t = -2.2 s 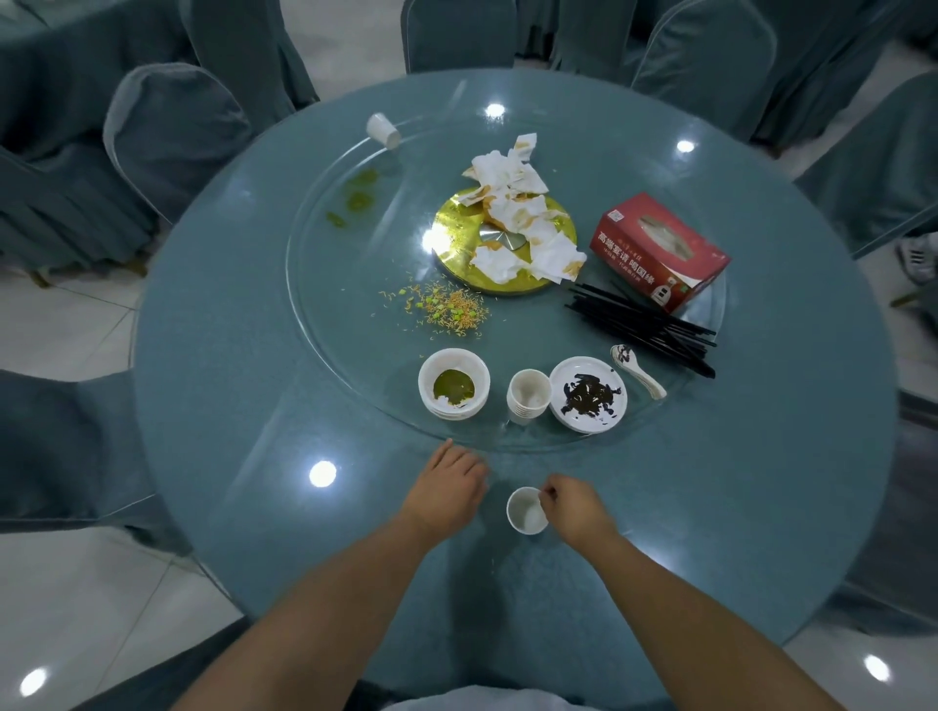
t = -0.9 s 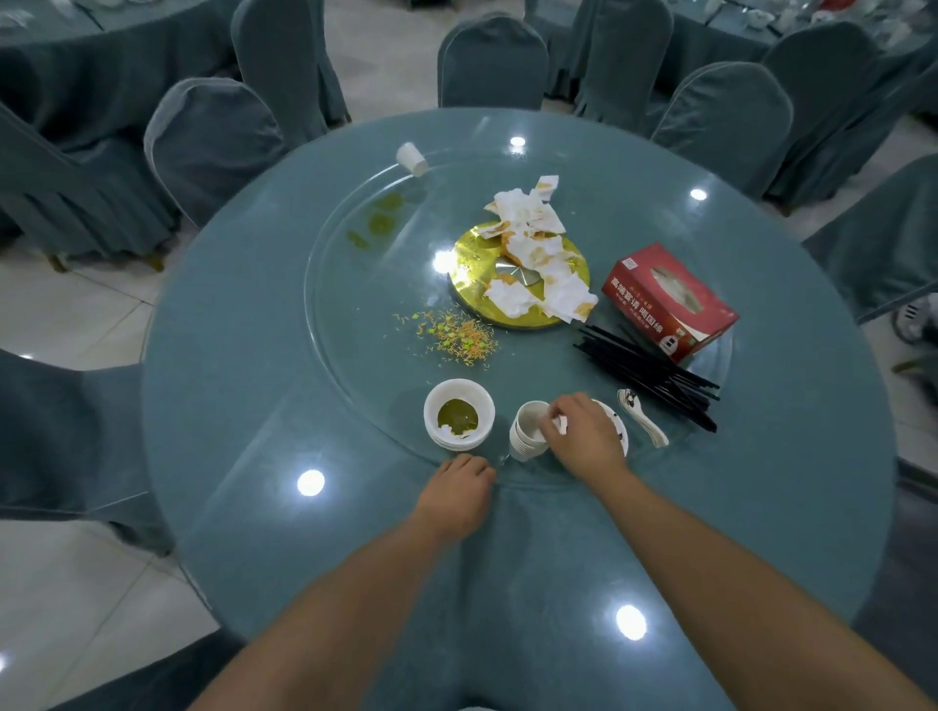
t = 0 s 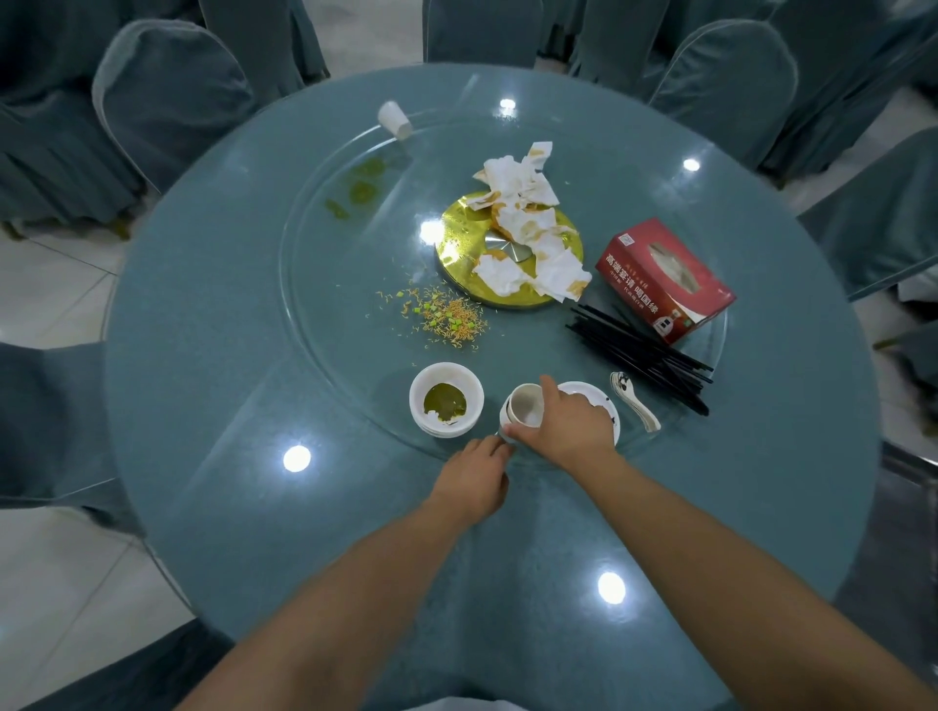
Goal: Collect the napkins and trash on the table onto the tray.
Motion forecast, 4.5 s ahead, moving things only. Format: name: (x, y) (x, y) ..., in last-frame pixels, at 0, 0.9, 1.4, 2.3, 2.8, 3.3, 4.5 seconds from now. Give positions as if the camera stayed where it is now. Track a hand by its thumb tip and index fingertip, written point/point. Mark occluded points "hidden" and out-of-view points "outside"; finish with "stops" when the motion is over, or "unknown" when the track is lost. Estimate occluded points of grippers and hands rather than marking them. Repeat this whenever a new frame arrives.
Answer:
stack of white cups: (520, 415) (522, 411) (558, 443) (546, 439) (524, 422) (606, 122) (606, 122)
left hand: (500, 471)/(510, 443) (494, 463)/(505, 435) (543, 469)/(529, 427) (538, 468)/(522, 422) (459, 497)/(467, 461) (443, 505)/(457, 470) (395, 500)/(405, 479)
right hand: (504, 426)/(542, 388) (510, 415)/(541, 394) (560, 431)/(560, 436) (536, 440)/(541, 407) (511, 437)/(525, 389) (558, 447)/(564, 454) (485, 490)/(481, 444)

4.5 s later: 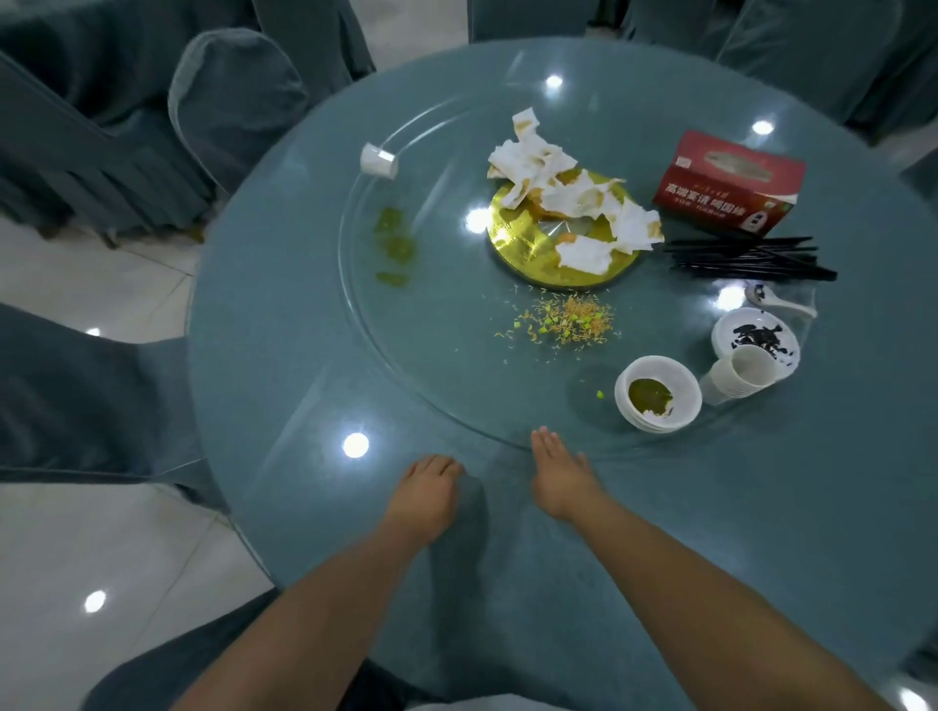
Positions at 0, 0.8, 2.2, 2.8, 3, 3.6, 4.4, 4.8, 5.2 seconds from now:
small white cup: (378, 161) (378, 161) (378, 161) (587, 410) (608, 408) (597, 415) (607, 431) (616, 433) (597, 433)
round glass turntable: (575, 264) (573, 260) (567, 257) (561, 255) (561, 255) (557, 253) (551, 255) stops
left hand: (453, 484)/(463, 464) (473, 485)/(480, 469) (452, 445)/(456, 440) (480, 426)/(482, 406) (478, 427)/(476, 407) (476, 427)/(477, 394) (478, 444)/(491, 411) (489, 439)/(497, 403) (508, 466)/(519, 430)
right hand: (545, 476)/(539, 430) (597, 480)/(607, 433) (523, 429)/(533, 402) (600, 425)/(603, 422) (626, 423)/(631, 429) (618, 429)/(624, 432) (629, 442)/(636, 446) (638, 445)/(645, 450) (621, 444)/(627, 447)

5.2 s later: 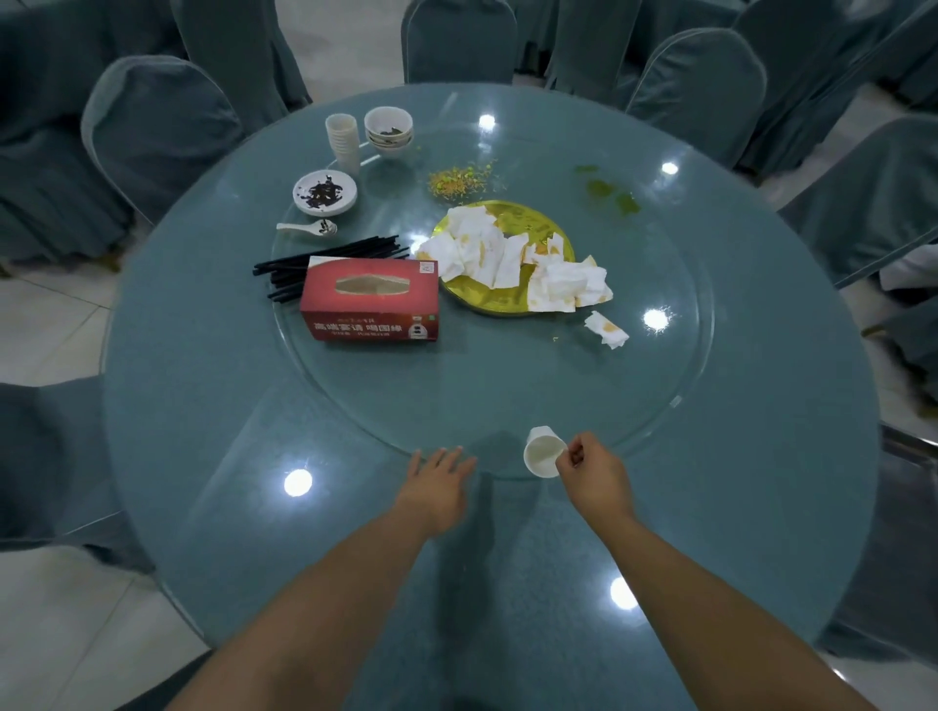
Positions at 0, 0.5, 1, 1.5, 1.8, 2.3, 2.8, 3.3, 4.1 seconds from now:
stack of white cups: (344, 144) (344, 144) (344, 144) (344, 144) (344, 144) (344, 144) (344, 144) (344, 144) (529, 449)
small white cup: (544, 452) (540, 476) (520, 505) (504, 523) (503, 523) (481, 471) (472, 401) (512, 421) (544, 441)
left hand: (461, 491)/(470, 454) (427, 503)/(438, 462) (413, 520)/(428, 485) (382, 548)/(403, 514) (376, 553)/(388, 532) (358, 503)/(361, 464) (401, 495)/(418, 441) (455, 509)/(472, 462) (524, 480)/(509, 435)
right hand: (566, 461)/(572, 464) (563, 483)/(568, 488) (540, 510)/(544, 514) (525, 526)/(529, 530) (522, 524)/(526, 528) (504, 473)/(506, 473) (499, 403)/(497, 404) (537, 415)/(535, 419) (560, 442)/(548, 450)

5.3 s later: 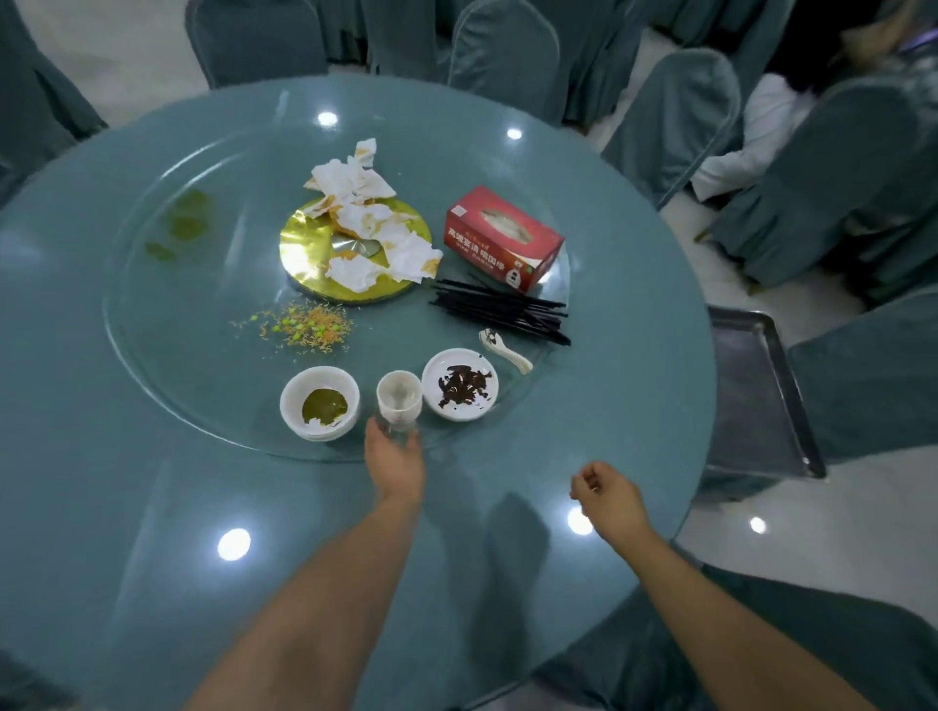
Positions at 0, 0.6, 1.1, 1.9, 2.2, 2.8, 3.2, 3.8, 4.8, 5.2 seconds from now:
steel tray: (755, 393) (755, 393) (755, 393) (755, 393) (755, 393) (755, 393) (755, 393) (755, 393) (737, 381) (737, 381)
left hand: (417, 430)/(394, 421) (742, 606)/(746, 567) (932, 669)/(926, 666) outside outside (926, 371)/(913, 376) outside (864, 399)/(865, 400) (766, 464)/(764, 457) (765, 467)/(757, 463)
right hand: (578, 484)/(578, 493) (925, 668)/(900, 669) outside outside outside outside outside (856, 305)/(856, 314) (720, 295)/(718, 307) (715, 293)/(717, 311)

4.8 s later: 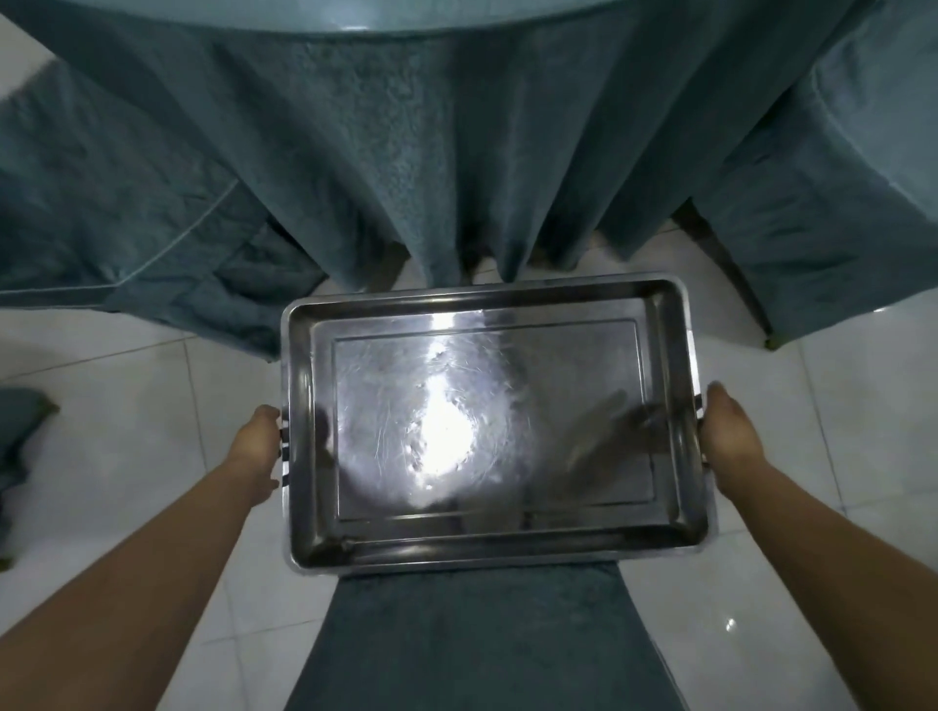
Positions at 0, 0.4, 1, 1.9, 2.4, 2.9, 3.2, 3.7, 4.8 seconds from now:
steel tray: (492, 422) (494, 425) (369, 461) outside outside outside outside outside outside
left hand: (277, 415)/(299, 422) (267, 407)/(296, 414) outside/(62, 416) outside outside outside outside outside outside
right hand: (720, 384)/(695, 406) (726, 371)/(683, 406) (733, 458)/(644, 491) outside/(539, 234) outside outside outside outside outside

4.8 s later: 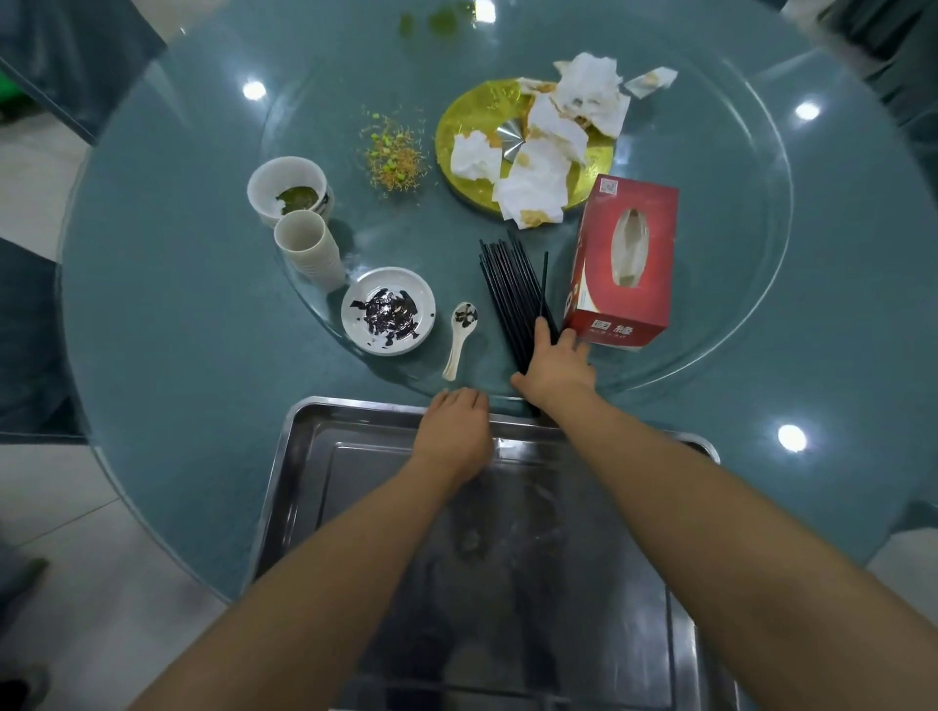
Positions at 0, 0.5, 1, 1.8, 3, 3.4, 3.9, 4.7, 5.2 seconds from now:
right hand: (515, 376)/(546, 319) (525, 395)/(556, 324) (541, 403)/(571, 338) (513, 374)/(557, 342) (515, 363)/(557, 335) (516, 361)/(553, 333) (520, 360)/(548, 340) (532, 364)/(535, 364) (536, 360)/(544, 362)

